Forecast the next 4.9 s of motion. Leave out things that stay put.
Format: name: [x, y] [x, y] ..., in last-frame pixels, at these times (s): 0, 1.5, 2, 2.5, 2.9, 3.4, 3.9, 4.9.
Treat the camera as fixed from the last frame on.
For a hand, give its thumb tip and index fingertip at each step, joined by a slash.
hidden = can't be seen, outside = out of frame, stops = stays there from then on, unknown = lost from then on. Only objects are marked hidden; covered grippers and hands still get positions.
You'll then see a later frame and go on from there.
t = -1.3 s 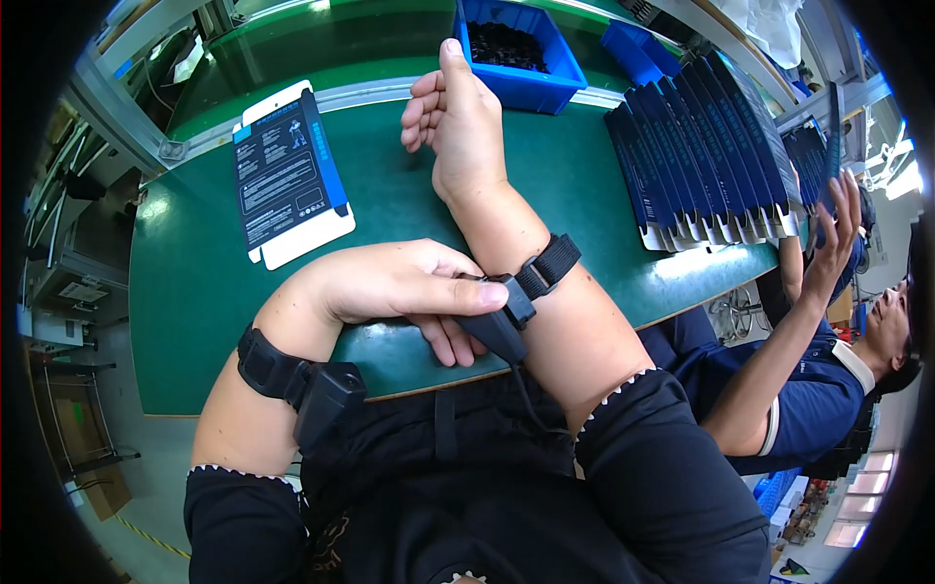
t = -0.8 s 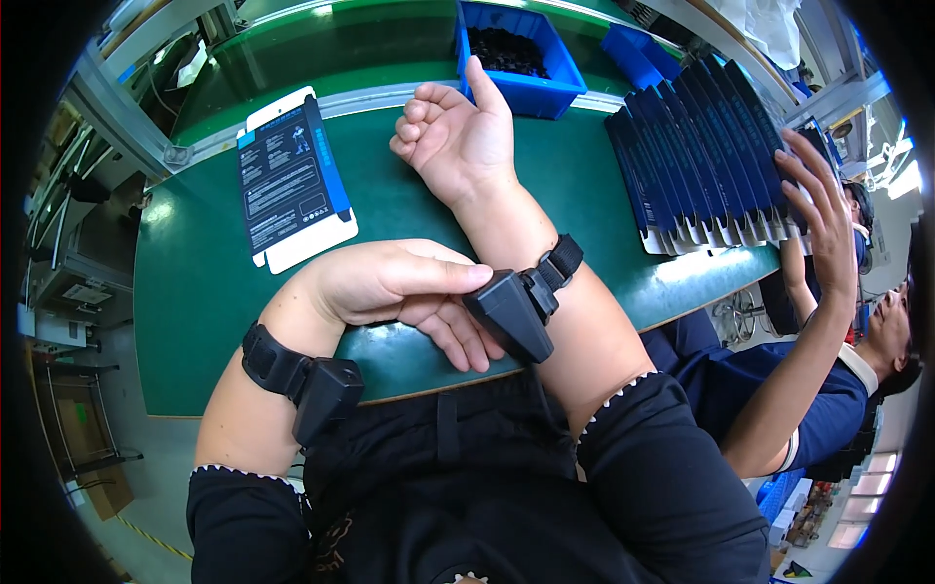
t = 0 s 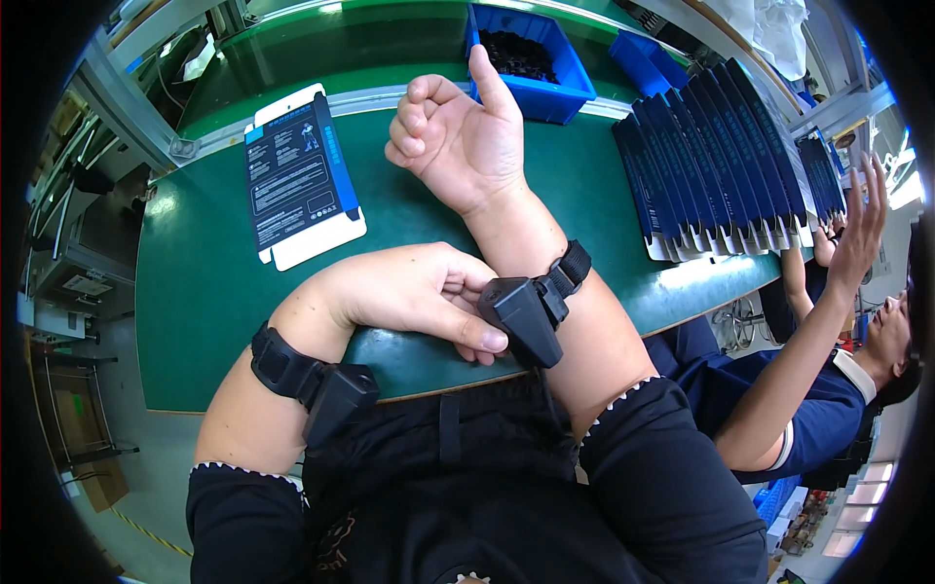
left hand: [494, 354]/[515, 329] [506, 303]/[508, 353] [503, 313]/[510, 358] [514, 332]/[512, 372] [513, 340]/[512, 377] [537, 345]/[517, 379] [548, 352]/[506, 387] [526, 362]/[507, 383]
right hand: [496, 47]/[426, 95] [445, 62]/[376, 133] [452, 55]/[378, 125] [457, 52]/[370, 132] [458, 51]/[370, 131] [497, 62]/[414, 170] [472, 103]/[378, 228] [376, 164]/[347, 258]

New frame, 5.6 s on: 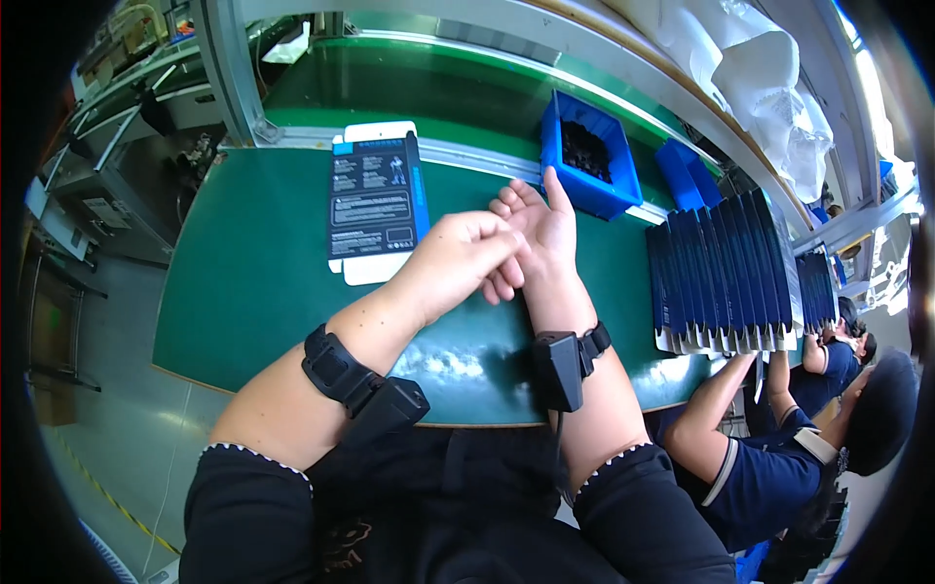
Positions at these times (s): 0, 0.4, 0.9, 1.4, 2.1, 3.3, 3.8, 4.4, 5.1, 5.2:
dark blue printed cardboard box: [375, 201] [394, 206] [398, 217] [401, 229] [409, 223] [395, 226] [391, 216] [464, 227] [455, 287] [456, 291]
left hand: [518, 236]/[524, 258] [417, 177]/[371, 141] [430, 229]/[393, 173] [418, 207]/[392, 185] [428, 207]/[384, 156] [427, 220]/[369, 149] [407, 191]/[356, 115] [409, 171]/[420, 162] [431, 190]/[442, 195] [434, 196]/[444, 197]
right hand: [556, 167]/[515, 184] [551, 170]/[515, 185] [540, 169]/[505, 191] [593, 112]/[598, 117] [589, 162]/[598, 157] [575, 161]/[581, 157] [583, 163]/[599, 159] [583, 156]/[599, 166] [598, 141]/[612, 153] [608, 137]/[616, 150]

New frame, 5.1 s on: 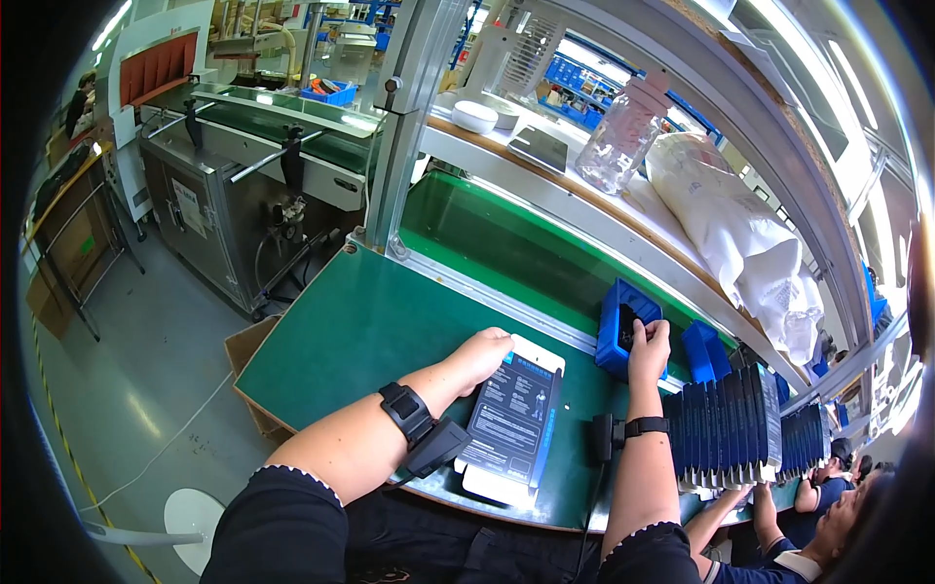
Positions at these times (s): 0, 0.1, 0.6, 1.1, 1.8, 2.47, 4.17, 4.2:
dark blue printed cardboard box: [513, 419] [512, 422] [513, 423] [521, 423] [515, 436] [523, 444] stops
left hand: [513, 341]/[518, 347] [514, 346]/[520, 348] [511, 352]/[517, 354] [506, 343]/[511, 349] [518, 365]/[518, 366] [523, 364]/[528, 368] stops
right hand: [640, 322]/[649, 333] [648, 321]/[653, 331] [577, 339]/[580, 329] [534, 361]/[539, 351] [530, 365]/[533, 365] [545, 363]/[542, 366] [535, 381]/[539, 375] [535, 380]/[539, 374]

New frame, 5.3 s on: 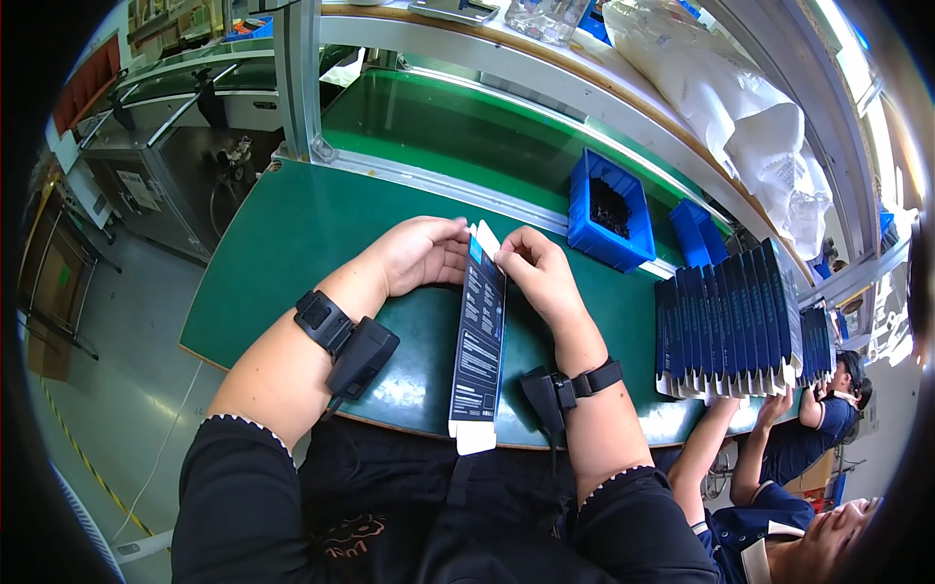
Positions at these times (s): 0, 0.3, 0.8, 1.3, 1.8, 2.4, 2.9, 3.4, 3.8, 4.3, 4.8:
dark blue printed cardboard box: [479, 337] [484, 349] [491, 356] [500, 352] [492, 344] stops
left hand: [465, 215]/[483, 241] [475, 261]/[487, 261] [479, 268]/[486, 278] [480, 259]/[488, 265] [482, 239]/[494, 249] [482, 246]/[489, 255] stops
right hand: [498, 257]/[503, 259] [494, 264]/[499, 266] [493, 266]/[496, 269] [489, 263]/[492, 267] [495, 254]/[495, 256] [493, 253]/[496, 253] [487, 260]/[493, 258] [494, 263]/[493, 258] [499, 260]/[496, 258] [499, 260]/[495, 259] [529, 247]/[528, 247]

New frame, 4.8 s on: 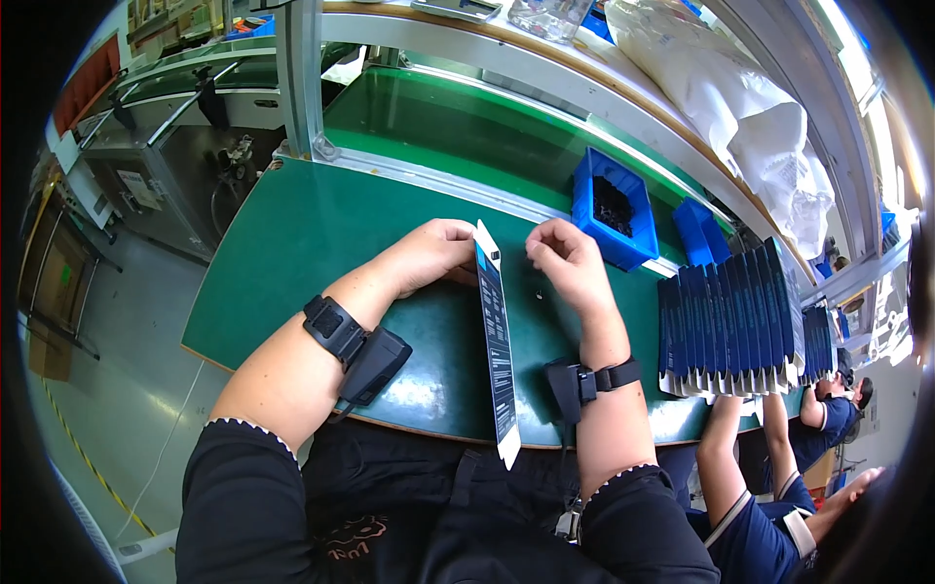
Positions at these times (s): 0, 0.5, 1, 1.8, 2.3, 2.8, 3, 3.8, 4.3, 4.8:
dark blue printed cardboard box: [497, 345] [496, 342] [495, 341] [494, 341] [495, 343] [480, 348] [482, 351] [486, 313] [525, 275] [496, 205]
small black hang tab: [495, 255] [491, 254] [490, 254] [488, 253] [491, 253] [498, 253] [503, 261] [536, 239] [525, 188] [512, 131]
right hand: [532, 245]/[531, 245] [543, 304]/[544, 291] [550, 297]/[549, 289] [538, 289]/[551, 282] [554, 282]/[554, 279] [547, 244]/[537, 242] [521, 244]/[508, 238] [546, 235]/[544, 241] [594, 219]/[577, 210] [592, 217]/[560, 225]

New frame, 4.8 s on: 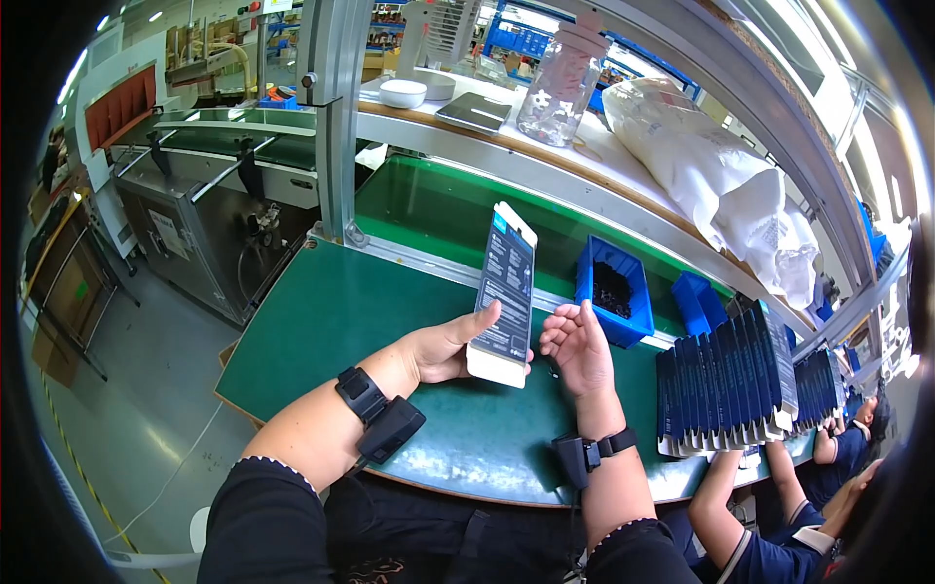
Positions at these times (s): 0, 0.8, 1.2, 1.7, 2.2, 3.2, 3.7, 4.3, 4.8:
dark blue printed cardboard box: [505, 296] [505, 298] [512, 295] [488, 335] [509, 361] [504, 372] [499, 374] [501, 378] [489, 393]
small black hang tab: [519, 231] [516, 225] [515, 223] [476, 264] [512, 292] [511, 302] [511, 303] [515, 308] hidden
left hand: [494, 300]/[529, 325] [503, 311]/[522, 320] [501, 310]/[507, 320] [459, 277]/[464, 291] [496, 308]/[477, 283] [491, 308]/[487, 304] [491, 310]/[487, 302] [495, 313]/[491, 290] [495, 322]/[492, 311]
right hand: [591, 303]/[562, 311] [502, 357]/[524, 291] [507, 352]/[527, 287] [510, 348]/[514, 297] [535, 328]/[553, 289] [530, 335]/[539, 309] [534, 336]/[541, 309] [538, 335]/[552, 292] [534, 332]/[538, 321]

